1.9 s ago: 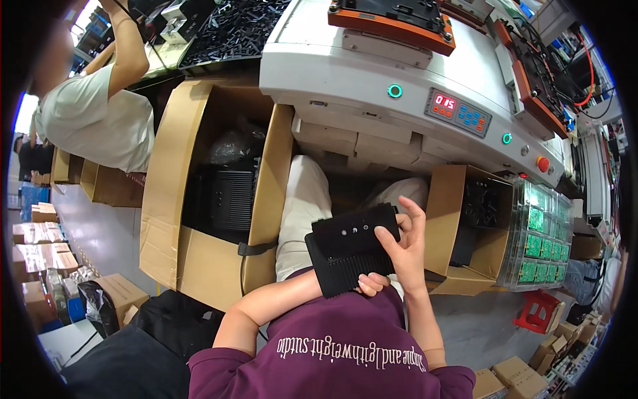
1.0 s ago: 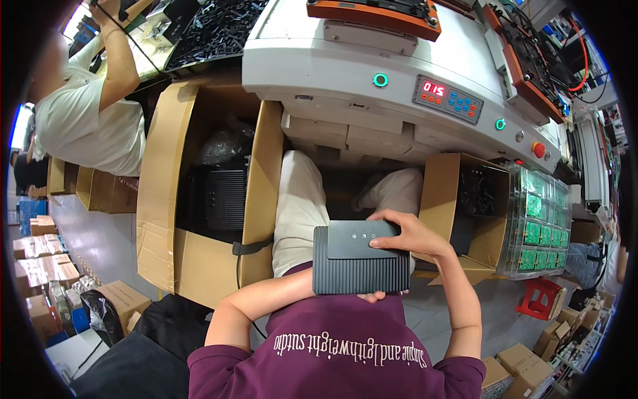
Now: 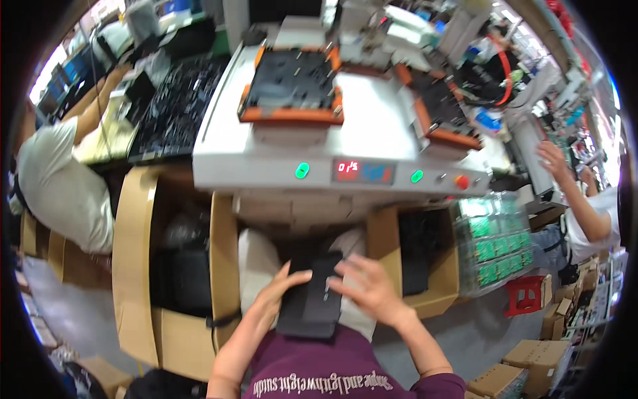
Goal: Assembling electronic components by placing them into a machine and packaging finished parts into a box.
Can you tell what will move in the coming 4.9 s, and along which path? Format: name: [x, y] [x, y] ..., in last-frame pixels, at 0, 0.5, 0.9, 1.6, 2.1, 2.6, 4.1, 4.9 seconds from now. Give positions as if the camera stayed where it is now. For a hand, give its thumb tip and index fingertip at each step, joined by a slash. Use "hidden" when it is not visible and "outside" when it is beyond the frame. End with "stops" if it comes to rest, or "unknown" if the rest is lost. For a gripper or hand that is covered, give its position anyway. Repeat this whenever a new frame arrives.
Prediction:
black ribbed plastic housing: [310, 296] [325, 251] [276, 260] [274, 265] [274, 276] [259, 265] [478, 88] [445, 101]
left hand: [312, 277]/[303, 260] [285, 272]/[294, 264] [278, 282]/[272, 252] [264, 278]/[271, 261] [266, 286]/[271, 271] [249, 274]/[256, 264] [458, 82]/[442, 76] [455, 139]/[441, 116]
right hand: [355, 291]/[339, 282] [353, 262]/[354, 253] [391, 198]/[383, 188] [335, 107]/[350, 100] [337, 48]/[343, 55] [310, 86]/[330, 87] [496, 93]/[486, 84] [456, 83]/[459, 89]

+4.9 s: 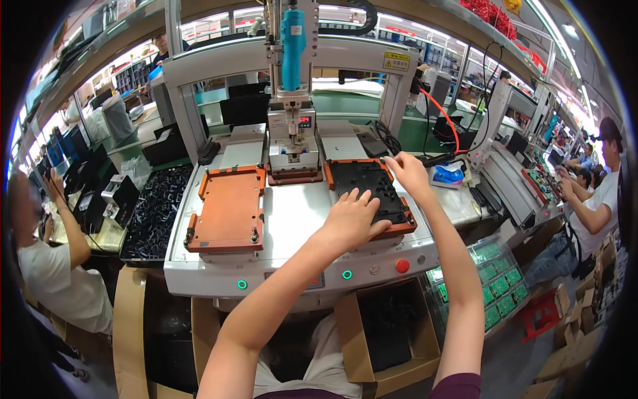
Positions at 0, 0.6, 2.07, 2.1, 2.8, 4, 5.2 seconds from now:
black ribbed plastic housing: [367, 192] [369, 193] [352, 172] stops
black ribbed plastic housing: hidden hidden [194, 359] [196, 360] [195, 361] [213, 383] [287, 353]
left hand: [386, 224]/[372, 204] [387, 223]/[374, 201] [180, 349]/[173, 343] [183, 350]/[173, 344] [188, 360]/[173, 351] [195, 380]/[189, 361] [278, 363]/[272, 345]
right hand: [388, 160]/[395, 163] [388, 165]/[399, 173] [284, 349]/[279, 344] [281, 353]/[276, 348] [260, 323]/[253, 306] [302, 363]/[296, 340] [390, 301]/[398, 298]

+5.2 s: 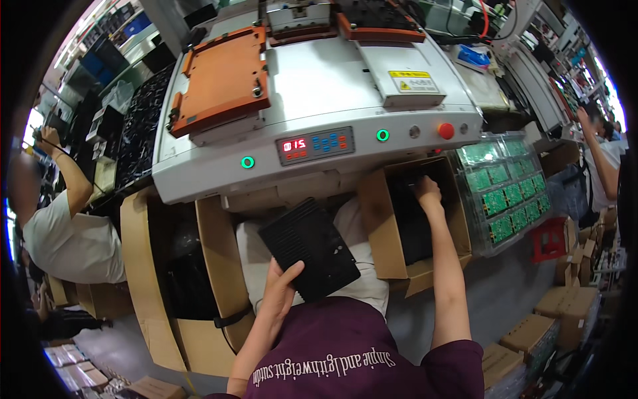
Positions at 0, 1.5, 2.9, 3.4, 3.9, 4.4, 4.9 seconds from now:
black ribbed plastic housing: [309, 249] [323, 257] [316, 262] [312, 259] [289, 275] [211, 287] [170, 83]
smooth black cover plate: hidden [418, 245] [413, 240] [412, 246] [335, 268] hidden hidden
left hand: [300, 263]/[291, 241] [309, 260]/[305, 242] [303, 262]/[301, 245] [304, 252]/[305, 237] [303, 250]/[308, 232] [228, 225]/[270, 216] [251, 92]/[220, 53]
right hand: [415, 185]/[423, 183] [428, 228]/[436, 231] [416, 252]/[419, 224] [420, 263]/[418, 227] [360, 280]/[316, 274] [342, 253]/[315, 238] [249, 26]/[260, 33]

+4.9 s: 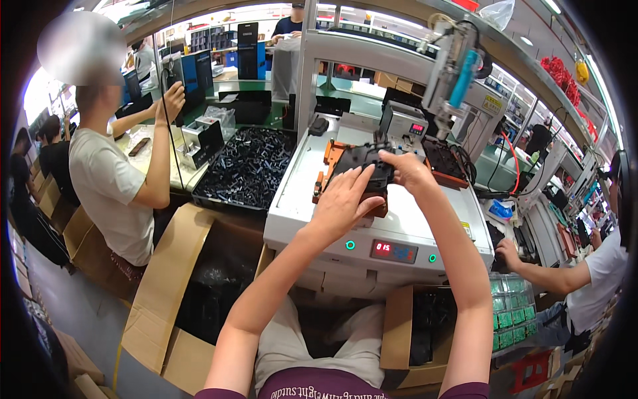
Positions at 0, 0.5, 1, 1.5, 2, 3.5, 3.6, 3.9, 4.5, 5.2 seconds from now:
black ribbed plastic housing: [445, 160] [445, 160] [445, 160] [445, 160] [445, 160] [445, 160] [445, 160] [445, 160] [445, 160] [458, 202]
black ribbed plastic housing: [361, 174] [354, 172] [356, 172] [354, 171] [358, 149] stops
left hand: [381, 201]/[372, 166] [384, 210]/[365, 180] [374, 219]/[373, 183] [368, 215]/[370, 183] [319, 185]/[318, 166] [243, 273]/[243, 261] [228, 283]/[227, 272] [223, 316]/[216, 306] [221, 314]/[214, 304] [217, 302]/[207, 292]
right hand: [381, 151]/[382, 158] [376, 164]/[388, 179] [384, 172]/[384, 185] [382, 202]/[385, 199] [380, 199]/[382, 198] [344, 263]/[350, 245] [348, 261]/[354, 244] [387, 263]/[389, 253] [494, 225]/[493, 225] [469, 199]/[476, 209]

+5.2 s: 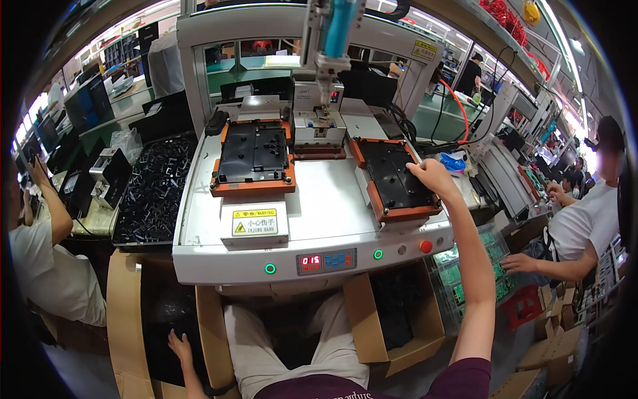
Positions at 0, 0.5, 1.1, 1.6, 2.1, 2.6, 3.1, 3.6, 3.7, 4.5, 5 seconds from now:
black ribbed plastic housing: [396, 175] [390, 157] hidden hidden hidden hidden hidden hidden hidden hidden hidden
black ribbed plastic housing: hidden hidden hidden hidden [173, 340] [176, 342] [247, 347] [262, 362] [254, 353] [268, 348] [273, 349]
left hand: [183, 336]/[171, 329] [186, 343]/[174, 335] [174, 355]/[156, 357] [176, 354]/[158, 350] [156, 339]/[151, 337] [159, 342]/[170, 333] [227, 337]/[242, 327] [253, 344]/[272, 334] [252, 343]/[270, 330] [274, 348]/[292, 335] [279, 348]/[299, 335]
right hand: [409, 165]/[421, 173] [361, 72]/[365, 70] [434, 174]/[433, 171] [482, 236]/[480, 228] [374, 281]/[372, 272] [296, 235]/[291, 226] [423, 287]/[422, 284] [419, 307]/[429, 297] [420, 309]/[427, 301] [382, 336]/[394, 314] [382, 336]/[398, 313]

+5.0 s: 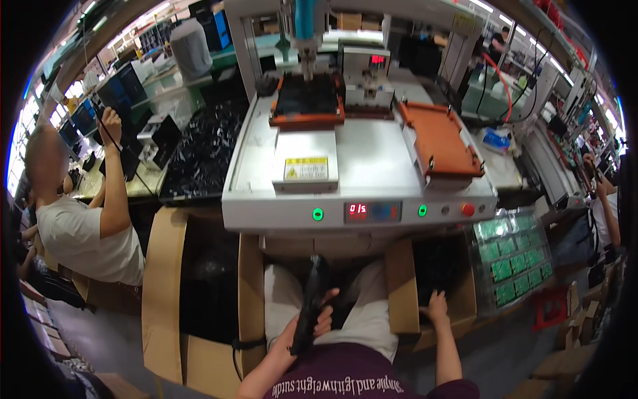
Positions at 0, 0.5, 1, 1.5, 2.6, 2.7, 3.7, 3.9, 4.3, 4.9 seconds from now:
black ribbed plastic housing: [310, 304] [307, 299] [324, 303] [336, 298] [338, 334] [345, 313] [356, 314] [358, 313] [348, 315] [485, 161]
smooth black cover plate: hidden hidden hidden hidden hidden hidden [418, 312] [377, 318] [365, 322] hidden
left hand: [317, 303]/[338, 292] [312, 291]/[341, 291] [330, 301]/[359, 302] [347, 302]/[377, 308] [333, 323]/[340, 325] [309, 298]/[333, 301] [348, 298]/[351, 293] [354, 296]/[357, 289] [346, 295]/[352, 289] [340, 303]/[351, 301]
right hand: [416, 311]/[436, 290] [433, 291]/[442, 290] [439, 259]/[434, 254] [402, 284]/[401, 272] [359, 325]/[355, 314] [364, 318]/[363, 307] [441, 314]/[434, 305] [397, 325]/[385, 320] [384, 333]/[367, 322] [520, 163]/[517, 157]

